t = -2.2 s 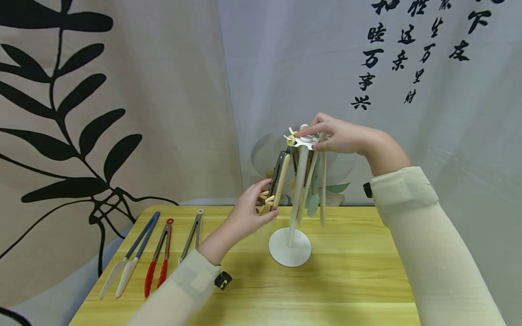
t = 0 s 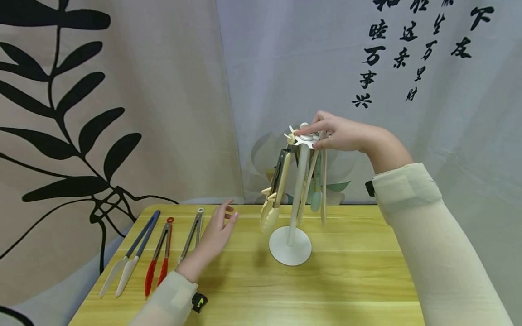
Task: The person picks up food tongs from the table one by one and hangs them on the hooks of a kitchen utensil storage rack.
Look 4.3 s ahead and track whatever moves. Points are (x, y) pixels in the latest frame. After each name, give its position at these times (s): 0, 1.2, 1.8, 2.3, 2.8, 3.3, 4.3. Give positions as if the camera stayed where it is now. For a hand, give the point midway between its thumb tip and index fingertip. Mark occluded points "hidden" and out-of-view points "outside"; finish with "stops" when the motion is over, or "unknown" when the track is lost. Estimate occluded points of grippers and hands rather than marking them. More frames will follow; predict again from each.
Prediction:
left hand: (232, 205) (203, 236) (200, 241) (194, 244) (190, 250) (189, 255) (192, 249)

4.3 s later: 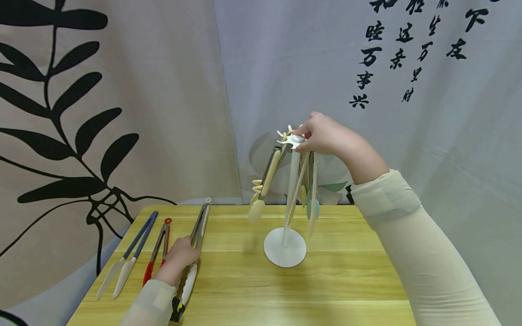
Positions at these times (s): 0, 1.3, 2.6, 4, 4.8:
white-tipped steel tongs: (195, 243) (210, 231) (221, 223) (226, 216) (231, 203)
left hand: (190, 249) (208, 228) (218, 221) (222, 215) (227, 206)

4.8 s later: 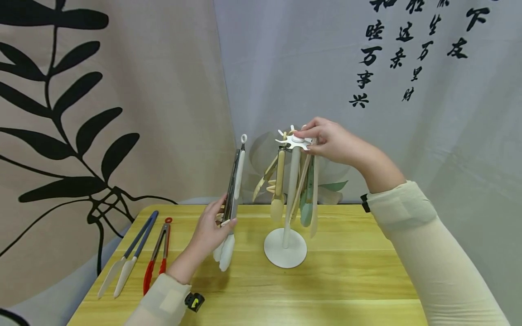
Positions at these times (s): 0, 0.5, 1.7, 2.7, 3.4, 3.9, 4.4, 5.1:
white-tipped steel tongs: (231, 202) (235, 199) (246, 196) (248, 198) (253, 199) (260, 200) (265, 199) (268, 197)
left hand: (227, 206) (231, 204) (240, 206) (242, 207) (248, 209) (255, 209) (259, 210) (260, 208)

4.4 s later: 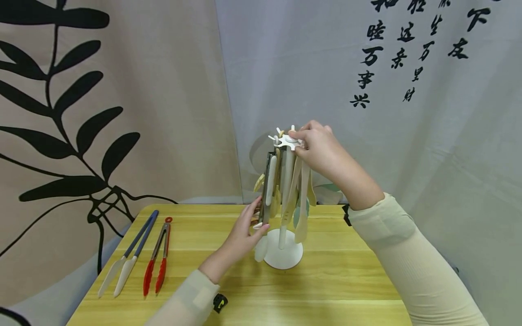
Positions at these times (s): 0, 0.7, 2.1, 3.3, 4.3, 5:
red steel tongs: (158, 254) (158, 254) (158, 254) (158, 254) (162, 248) (168, 246)
left hand: (260, 210) (261, 208) (209, 221) (174, 242) (158, 255) (162, 254)

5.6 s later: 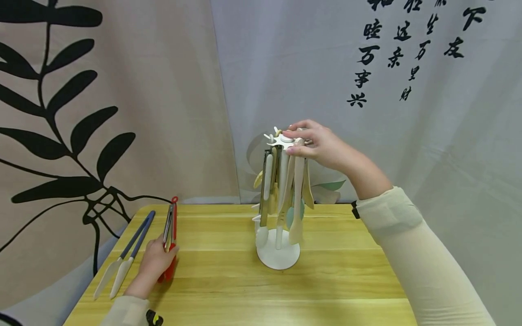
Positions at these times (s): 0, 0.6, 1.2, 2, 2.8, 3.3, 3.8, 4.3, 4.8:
red steel tongs: (170, 237) (175, 227) (183, 214) (192, 207) (200, 202) (210, 195) (220, 190) (226, 186) (233, 185)
left hand: (170, 244) (173, 229) (180, 222) (187, 215) (195, 212) (206, 206) (214, 202) (221, 200) (228, 200)
right hand: (280, 143) (278, 143) (277, 142) (276, 142) (274, 141) (273, 140) stops

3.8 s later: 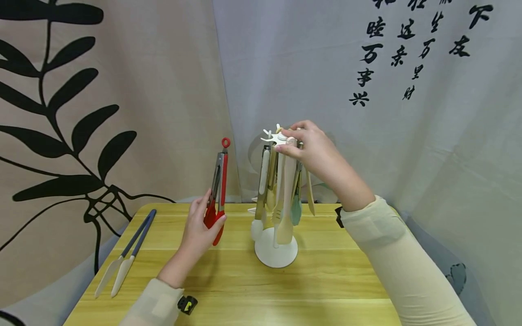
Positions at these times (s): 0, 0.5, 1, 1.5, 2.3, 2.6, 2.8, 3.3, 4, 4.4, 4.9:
red steel tongs: (218, 191) (225, 187) (232, 186) (240, 185) (246, 186) (248, 187) (249, 187) (254, 189) (259, 189) stops
left hand: (214, 202) (221, 199) (228, 199) (232, 200) (237, 201) (240, 201) (241, 201) (245, 203) (254, 201) stops

